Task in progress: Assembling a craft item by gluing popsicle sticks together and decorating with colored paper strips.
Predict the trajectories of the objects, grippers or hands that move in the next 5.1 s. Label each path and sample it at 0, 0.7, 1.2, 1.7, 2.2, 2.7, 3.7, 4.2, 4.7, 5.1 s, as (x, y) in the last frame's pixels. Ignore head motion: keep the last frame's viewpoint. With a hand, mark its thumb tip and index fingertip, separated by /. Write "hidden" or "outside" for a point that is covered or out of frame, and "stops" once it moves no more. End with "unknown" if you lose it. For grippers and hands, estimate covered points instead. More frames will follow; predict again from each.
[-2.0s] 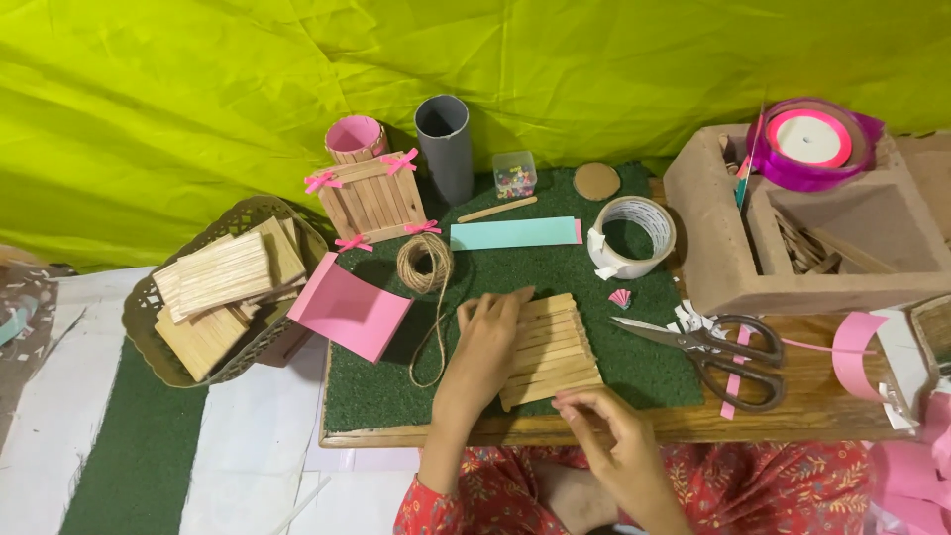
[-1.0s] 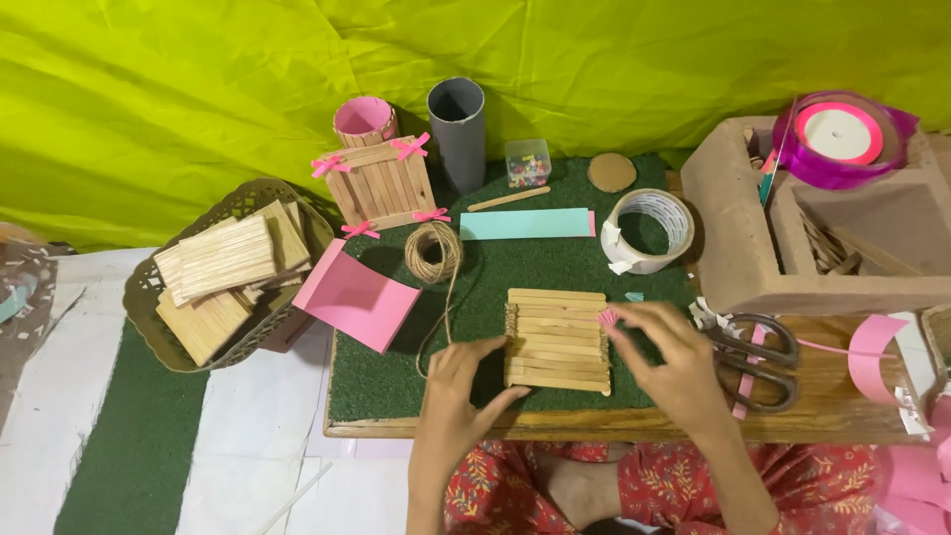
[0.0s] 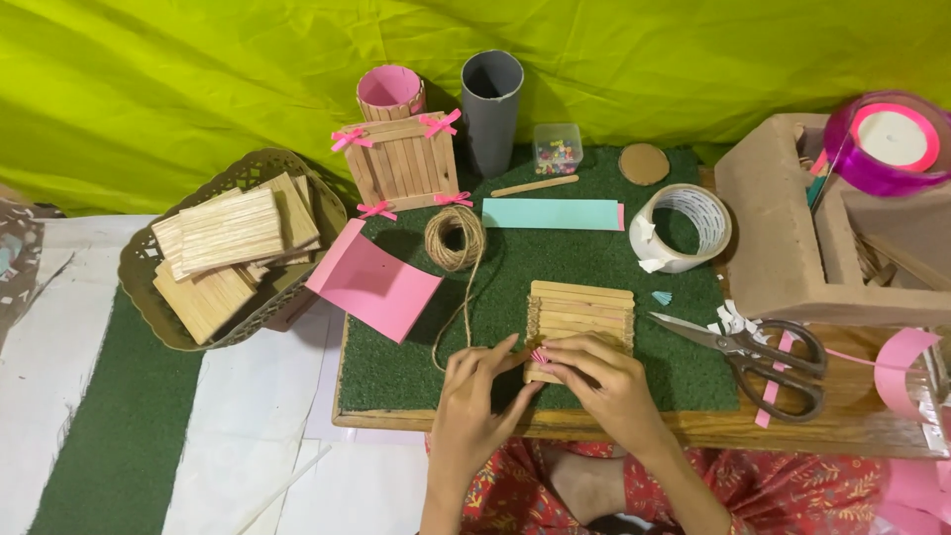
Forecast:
small teal pleated paper fan: (661, 297) (661, 297) (661, 297) (662, 298) (631, 302) (563, 313) (550, 312) stops
left hand: (543, 386)/(514, 337) (542, 382)/(516, 336) (543, 383)/(516, 337) (559, 389)/(544, 366) (559, 396)/(541, 346) (562, 330)/(560, 298) (553, 325)/(544, 306) (546, 325)/(542, 307) (543, 325)/(538, 309) (550, 332)/(543, 319)
right hand: (548, 375)/(541, 351) (546, 376)/(538, 351) (552, 373)/(537, 353) (657, 308)/(664, 281) (640, 314)/(629, 296) (575, 320)/(560, 300) (570, 323)/(569, 300) (572, 328)/(558, 304) (571, 328)/(561, 310) (574, 328)/(566, 313)

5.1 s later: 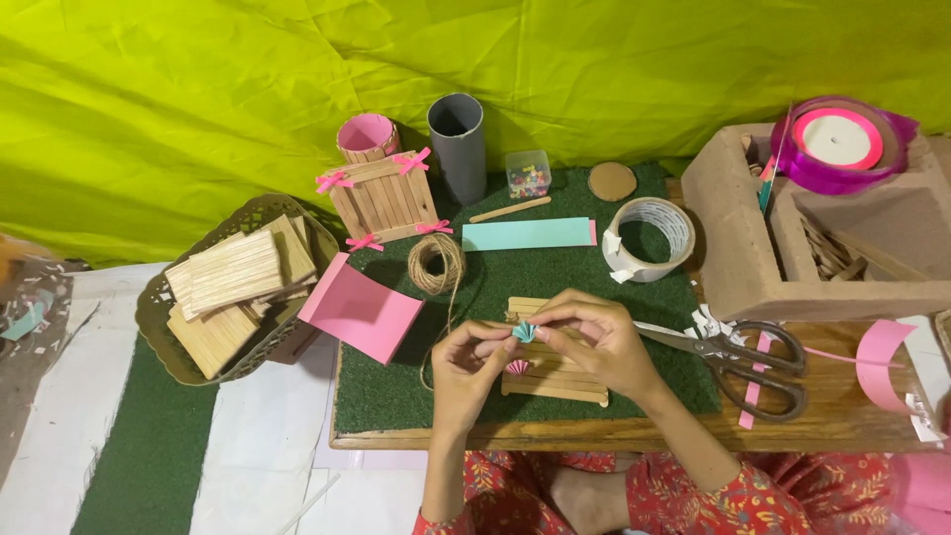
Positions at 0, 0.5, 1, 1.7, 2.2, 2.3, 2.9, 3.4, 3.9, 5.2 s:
small teal pleated paper fan: (523, 331) (518, 330) (519, 334) (514, 360) (514, 362) (514, 365) (503, 375) (508, 374) stops
left hand: (519, 343)/(513, 332) (521, 336)/(514, 319) (525, 342)/(516, 325) (508, 365)/(505, 355) (510, 367)/(506, 357) (511, 371)/(507, 357) (498, 381)/(495, 361) (504, 382)/(502, 373) stops
right hand: (537, 337)/(529, 324) (533, 339)/(525, 325) (531, 340)/(521, 325) (522, 358)/(513, 351) (509, 391)/(506, 348) (515, 383)/(509, 353) (515, 393)/(503, 365) (531, 389)/(518, 370) (525, 392)/(516, 367) (530, 384)/(516, 365)

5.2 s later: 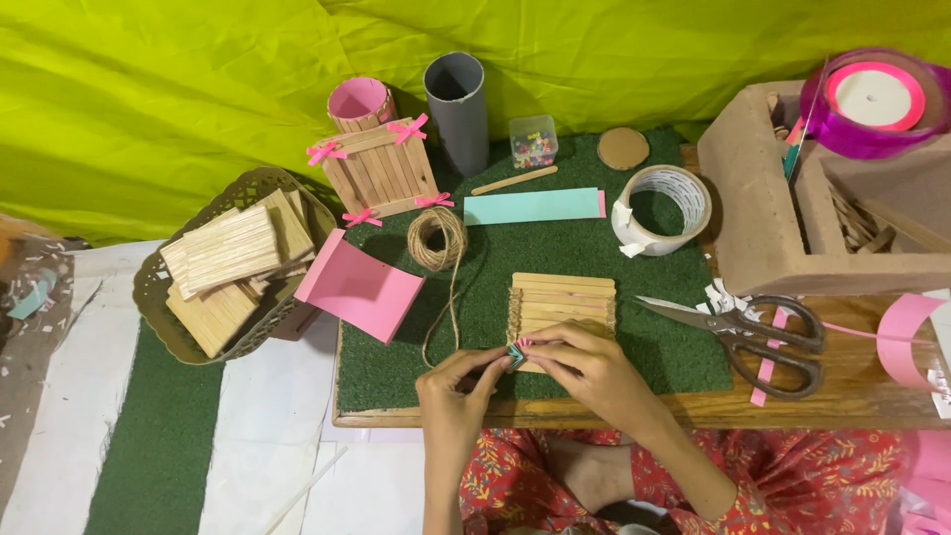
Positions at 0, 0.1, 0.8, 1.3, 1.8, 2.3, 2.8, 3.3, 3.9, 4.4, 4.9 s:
left hand: (511, 361)/(511, 350) (511, 363)/(509, 351) (508, 361)/(509, 352) (509, 358)/(511, 349) (515, 368)/(516, 354) (529, 379)/(509, 357) (528, 365)/(519, 342) (534, 364)/(524, 351) (544, 368)/(523, 353) stops
right hand: (536, 366)/(522, 347) (534, 365)/(520, 348) (526, 371)/(517, 350) (525, 371)/(518, 351) (535, 362)/(522, 341) (531, 371)/(523, 347) (553, 368)/(538, 353) stops

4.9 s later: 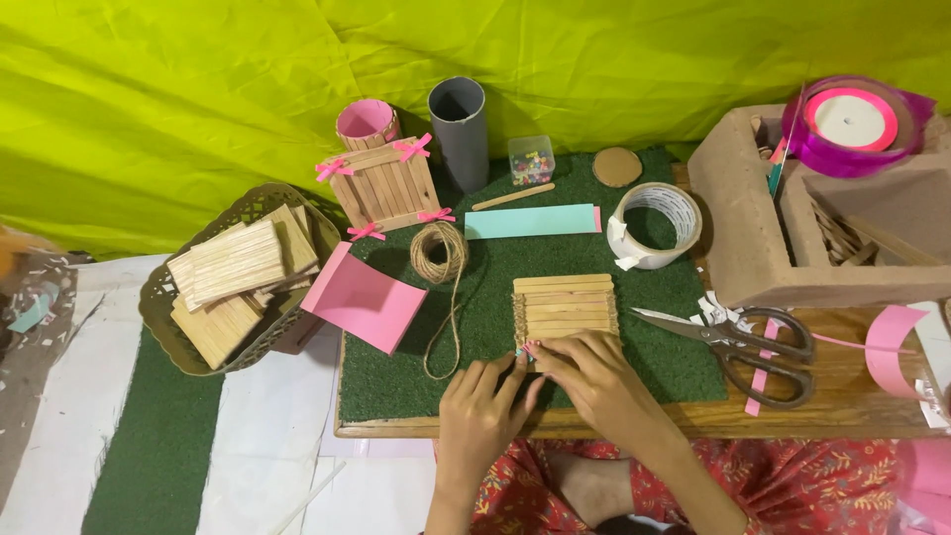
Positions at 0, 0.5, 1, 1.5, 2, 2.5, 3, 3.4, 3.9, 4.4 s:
left hand: (543, 378)/(523, 360) (543, 378)/(523, 359) (526, 378)/(520, 359) (524, 374)/(519, 356) (524, 372)/(519, 355) (525, 370)/(517, 352) (522, 370)/(516, 352) (523, 368)/(517, 348) stops
right hand: (554, 372)/(531, 347) (555, 375)/(533, 349) (547, 381)/(531, 357) (552, 375)/(544, 338) (581, 366)/(532, 346) (587, 365)/(529, 342) (561, 367)/(535, 336) stops

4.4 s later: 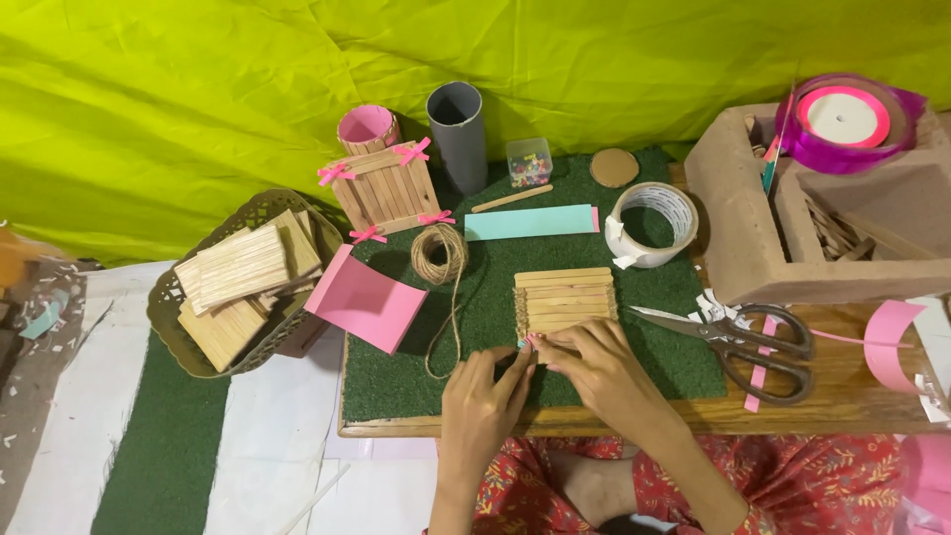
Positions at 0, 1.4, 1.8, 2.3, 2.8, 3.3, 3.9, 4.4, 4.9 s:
pink paper strip: (594, 218) hidden (590, 218) (576, 230) (580, 228) (594, 207) (617, 170) (592, 222) (549, 262)
left hand: (529, 366)/(524, 351) (546, 240)/(542, 209) (541, 242)/(539, 215) (542, 237)/(534, 206) (543, 237)/(532, 211) (542, 231)/(533, 204) (544, 235)/(528, 206) (563, 223)/(560, 205) (579, 232)/(570, 217)
right hand: (559, 365)/(531, 340) (595, 228)/(601, 225) (591, 233)/(591, 217) (590, 225)/(586, 193) (591, 235)/(585, 193) (596, 212)/(583, 175) (677, 154)/(657, 144) (630, 161)/(641, 146) (575, 203)/(580, 168)

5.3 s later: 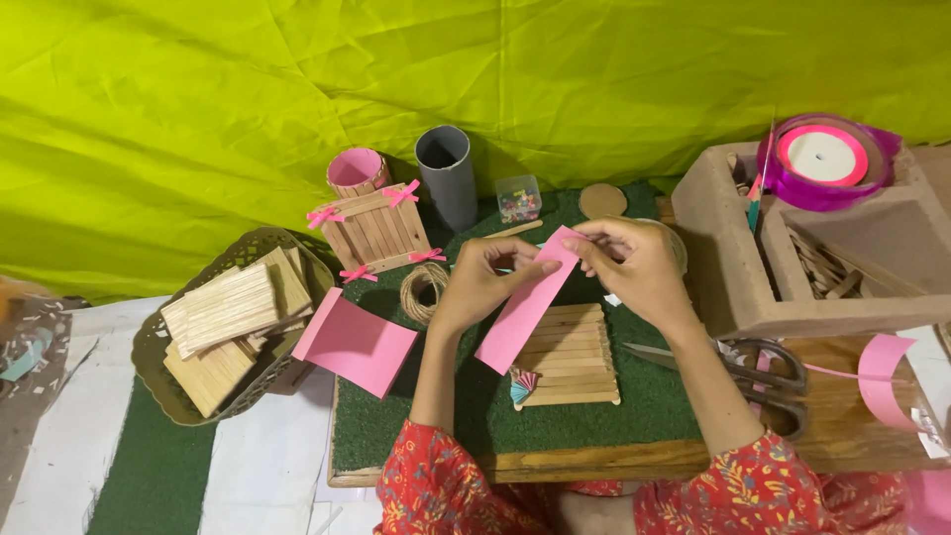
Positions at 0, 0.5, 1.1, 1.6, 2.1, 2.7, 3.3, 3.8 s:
pink paper strip: (529, 300) (541, 302) (538, 301) (542, 295) (554, 301) stops
left hand: (556, 269)/(553, 261) (541, 239)/(550, 242) (542, 239)/(547, 240) (542, 238)/(546, 234) (547, 246)/(548, 232) (549, 253)/(549, 232) (551, 261)/(550, 234) (553, 255)/(541, 221)
right hand: (576, 244)/(570, 237) (572, 236)/(561, 229) (571, 253)/(550, 256) (562, 255)/(557, 233) (561, 257)/(555, 230) (565, 257)/(561, 238) (567, 263)/(562, 237) (565, 254)/(564, 218)

